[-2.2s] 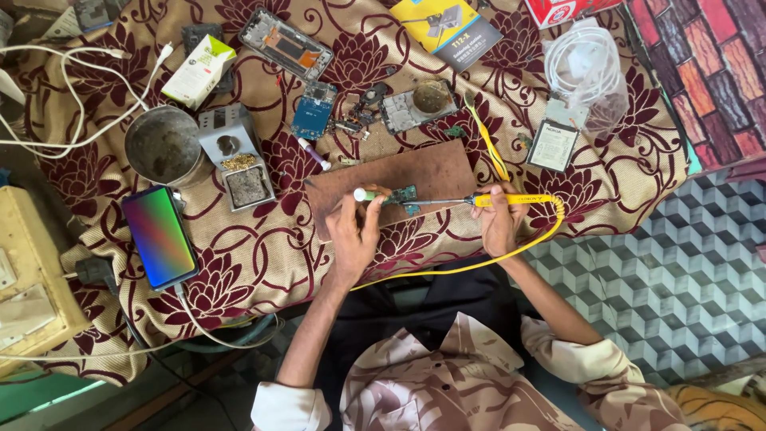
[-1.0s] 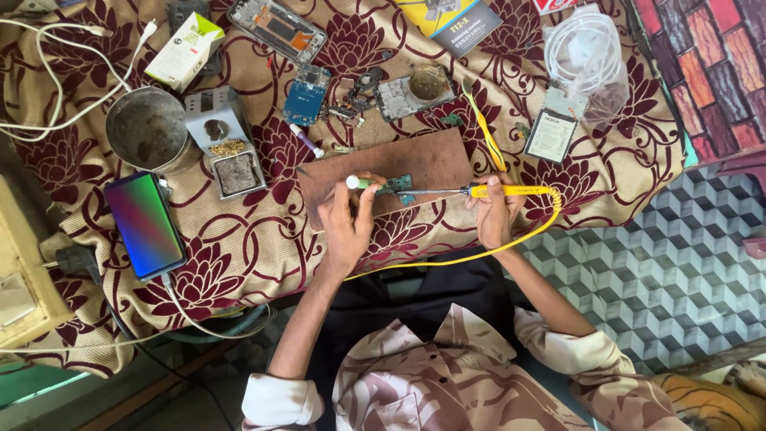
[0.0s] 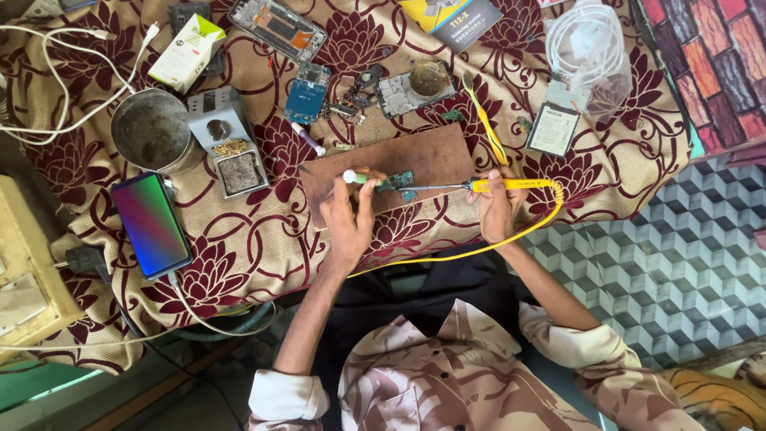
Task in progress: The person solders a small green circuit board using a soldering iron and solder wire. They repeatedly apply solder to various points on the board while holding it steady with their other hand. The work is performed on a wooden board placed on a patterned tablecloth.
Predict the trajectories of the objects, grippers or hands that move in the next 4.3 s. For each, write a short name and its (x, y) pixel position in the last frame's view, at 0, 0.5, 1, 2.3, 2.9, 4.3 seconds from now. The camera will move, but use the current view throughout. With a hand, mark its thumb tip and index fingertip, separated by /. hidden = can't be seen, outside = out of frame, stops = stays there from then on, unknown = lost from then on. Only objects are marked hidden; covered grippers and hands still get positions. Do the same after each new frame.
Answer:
yellow soldering iron: (483, 184) (490, 183) (496, 182) (538, 147) (515, 157) (484, 184)
green screwdriver with white cap: (359, 178) (360, 178) (360, 176) (361, 164) (351, 162) (351, 170)
left hand: (369, 179)/(368, 175) (368, 179)/(366, 175) (367, 176)/(364, 172) (368, 165)/(365, 157) (356, 161)/(352, 158) (360, 170)/(358, 162)
right hand: (493, 171)/(480, 181) (501, 171)/(489, 179) (507, 173)/(495, 173) (584, 152)/(548, 140) (540, 162)/(524, 148) (503, 175)/(491, 178)

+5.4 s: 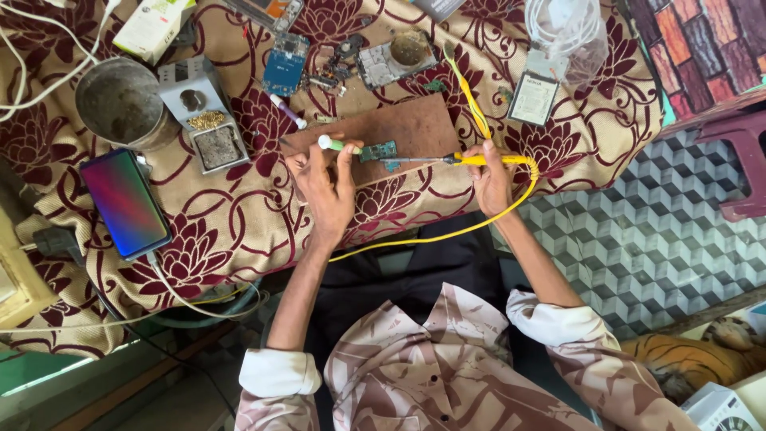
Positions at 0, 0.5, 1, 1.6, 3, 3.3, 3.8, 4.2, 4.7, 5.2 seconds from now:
yellow soldering iron: (472, 159) (459, 161) (489, 172) (458, 159) (468, 159) (466, 162) (467, 163) (468, 167) (465, 158) (452, 152)
green screwdriver with white cap: (337, 146) (330, 147) (330, 146) (336, 147) (340, 151) (340, 150) (340, 150) (342, 148) (345, 140) (286, 182)
left hand: (347, 144)/(343, 136) (335, 151)/(331, 144) (333, 147)/(333, 140) (340, 150)/(340, 144) (347, 152)/(342, 143) (347, 154)/(343, 147) (351, 154)/(346, 148) (352, 152)/(346, 145) (358, 141)/(356, 130) (269, 200)/(293, 179)
right hand: (490, 141)/(472, 155) (479, 142)/(459, 150) (513, 160)/(491, 165) (479, 144)/(459, 150) (491, 150)/(473, 152) (490, 153)/(471, 156) (485, 152)/(471, 157) (482, 155)/(474, 161) (476, 148)/(473, 153) (455, 143)/(457, 148)

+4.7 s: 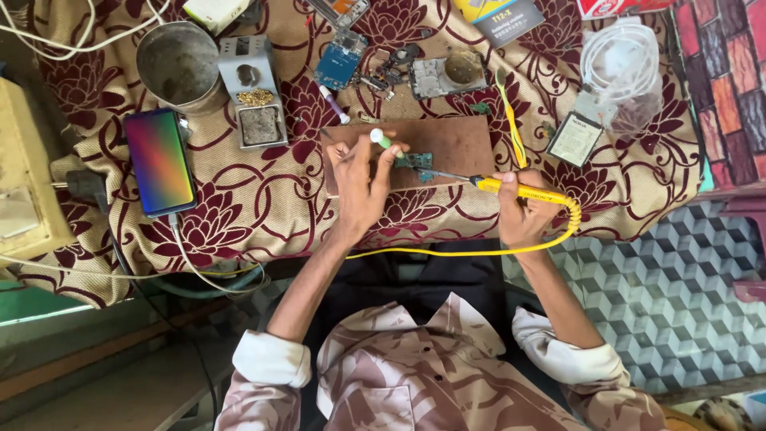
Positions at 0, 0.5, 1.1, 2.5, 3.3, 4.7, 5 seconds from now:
yellow soldering iron: (493, 184) (483, 176) (490, 182) (482, 192) (474, 187) (497, 189) (497, 190)
green screwdriver with white cap: (385, 142) (317, 171) stops
small paper cup: hidden hidden hidden hidden (273, 296) (441, 406) (205, 362)
left hand: (393, 146)/(393, 136) (293, 186)/(320, 171) (231, 304)/(226, 292) (203, 287)/(181, 291) (295, 315)/(271, 270) (421, 421)/(438, 400) (219, 376)/(211, 330)
right hand: (506, 176)/(501, 180) (488, 167)/(489, 172) (500, 173)/(500, 180) (488, 180)/(490, 188) (478, 175)/(482, 185) (507, 174)/(508, 186) (509, 174)/(513, 189)

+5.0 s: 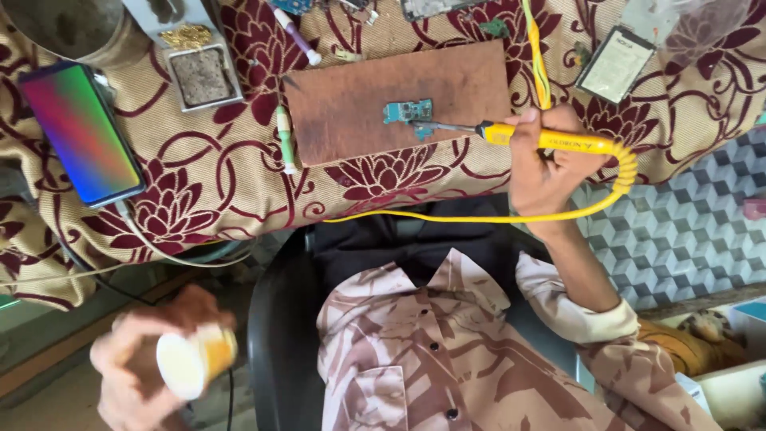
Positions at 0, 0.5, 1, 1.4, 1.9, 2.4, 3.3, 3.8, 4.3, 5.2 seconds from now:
yellow soldering iron: (510, 135) (506, 138) (484, 140) (502, 128) (533, 120) (554, 43) outside (556, 20) (540, 84) (516, 111)
green screwdriver with white cap: (286, 139) (286, 139) (286, 139) (286, 139) (278, 126) (238, 119) (345, 88) (355, 79) (354, 83) (353, 115)
small paper cup: (195, 360) (216, 251) hidden hidden hidden hidden hidden hidden hidden hidden
left hand: (213, 371)/(195, 328) (228, 250)/(214, 229) (237, 225)/(222, 215) (256, 261)/(245, 248) (301, 144)/(261, 130) (222, 95)/(215, 78) (333, 75)/(345, 59) (335, 68)/(348, 50) (339, 69)/(351, 43) (348, 110)/(346, 78)
right hand: (525, 115)/(529, 133) (516, 123)/(516, 136) (489, 127)/(490, 136) (523, 120)/(509, 120) (544, 133)/(543, 112) (562, 52)/(561, 35) outside (595, 20)/(538, 39) (577, 91)/(542, 85) (552, 101)/(522, 106)

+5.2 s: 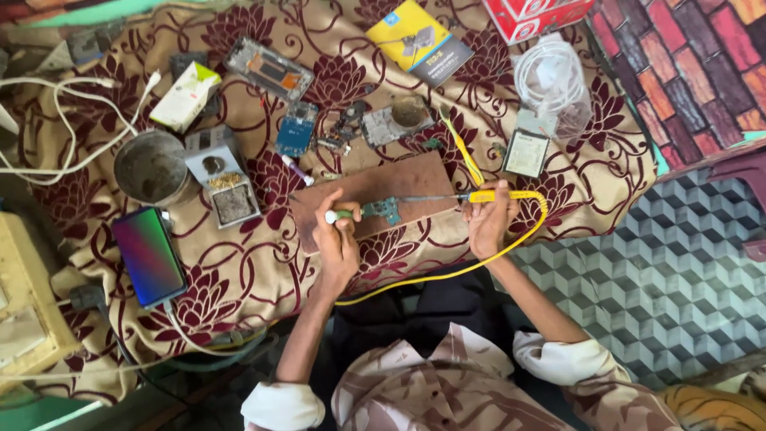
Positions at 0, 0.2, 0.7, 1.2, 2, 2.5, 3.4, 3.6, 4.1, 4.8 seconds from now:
yellow soldering iron: (481, 196) (481, 200) (476, 205) (477, 205) (470, 211) (471, 196) (473, 198) (476, 198) (466, 208) (472, 209)
left hand: (342, 214)/(339, 192) (343, 213)/(341, 193) (344, 215)/(338, 190) (349, 212)/(341, 186) (343, 215)/(336, 188) (335, 214)/(329, 193) (343, 213)/(346, 207) (342, 210)/(346, 207) (349, 214)/(349, 213) (354, 214)/(354, 208)
right hand: (507, 185)/(485, 192) (509, 187)/(487, 195) (500, 193)/(475, 200) (502, 194)/(477, 200) (484, 199)/(468, 204) (495, 190)/(474, 189) (493, 190)/(468, 192) (498, 189)/(472, 193) (485, 201)/(462, 202) (491, 200)/(468, 203)

